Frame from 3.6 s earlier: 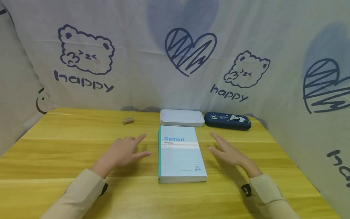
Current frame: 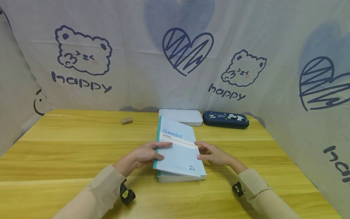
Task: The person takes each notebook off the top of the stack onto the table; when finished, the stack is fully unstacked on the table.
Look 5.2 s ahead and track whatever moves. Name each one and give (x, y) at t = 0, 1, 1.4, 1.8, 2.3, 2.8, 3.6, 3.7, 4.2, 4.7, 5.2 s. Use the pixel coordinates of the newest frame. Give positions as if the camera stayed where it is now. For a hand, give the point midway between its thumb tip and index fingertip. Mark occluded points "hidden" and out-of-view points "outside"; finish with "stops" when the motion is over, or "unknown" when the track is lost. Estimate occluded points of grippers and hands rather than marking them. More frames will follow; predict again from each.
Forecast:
light blue Gambit notebook: (178, 146) (166, 139) (155, 138) (142, 138) (129, 143) (132, 149) (135, 152) stops
left hand: (167, 149) (155, 144) (145, 144) (133, 145) (122, 149) (125, 153) (127, 155) (127, 156) (127, 159) (120, 160) (113, 157)

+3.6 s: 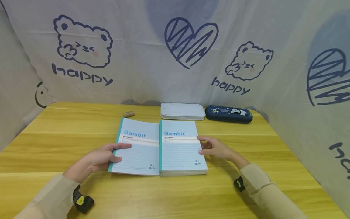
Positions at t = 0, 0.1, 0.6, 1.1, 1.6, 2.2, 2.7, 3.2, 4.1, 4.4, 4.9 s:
left hand: (129, 149) (129, 150) (129, 154) (122, 154) (115, 151) (130, 146) (146, 141) (158, 142) (165, 146) stops

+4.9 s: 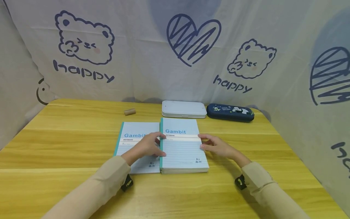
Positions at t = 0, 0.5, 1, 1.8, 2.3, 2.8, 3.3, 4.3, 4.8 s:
light blue Gambit notebook: (183, 142) (178, 143) (170, 146) (163, 144) (154, 139) (134, 135) (107, 135) (80, 140) (86, 141)
left hand: (165, 144) (162, 145) (158, 146) (153, 145) (144, 140) (127, 137) (101, 139) (76, 141) (81, 142)

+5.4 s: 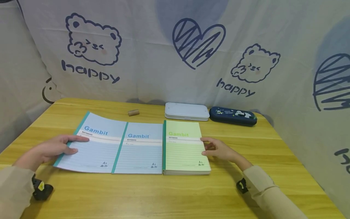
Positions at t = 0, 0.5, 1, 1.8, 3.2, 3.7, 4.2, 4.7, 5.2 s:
left hand: (89, 145) (87, 146) (83, 146) (98, 134) (156, 137) (167, 140) (169, 143) stops

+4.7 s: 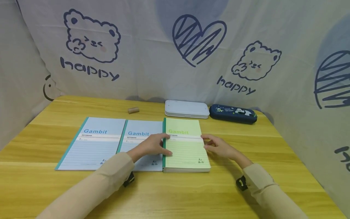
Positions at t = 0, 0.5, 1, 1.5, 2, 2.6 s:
light green Gambit notebook: (185, 143) (185, 142) (180, 144) (171, 147) (164, 147) (136, 139)
left hand: (170, 143) (169, 143) (167, 144) (160, 144) (154, 144) (131, 137)

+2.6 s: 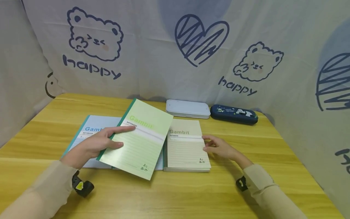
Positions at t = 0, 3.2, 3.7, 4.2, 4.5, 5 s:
light green Gambit notebook: (138, 138) (37, 148) stops
left hand: (132, 135) (22, 146) unknown

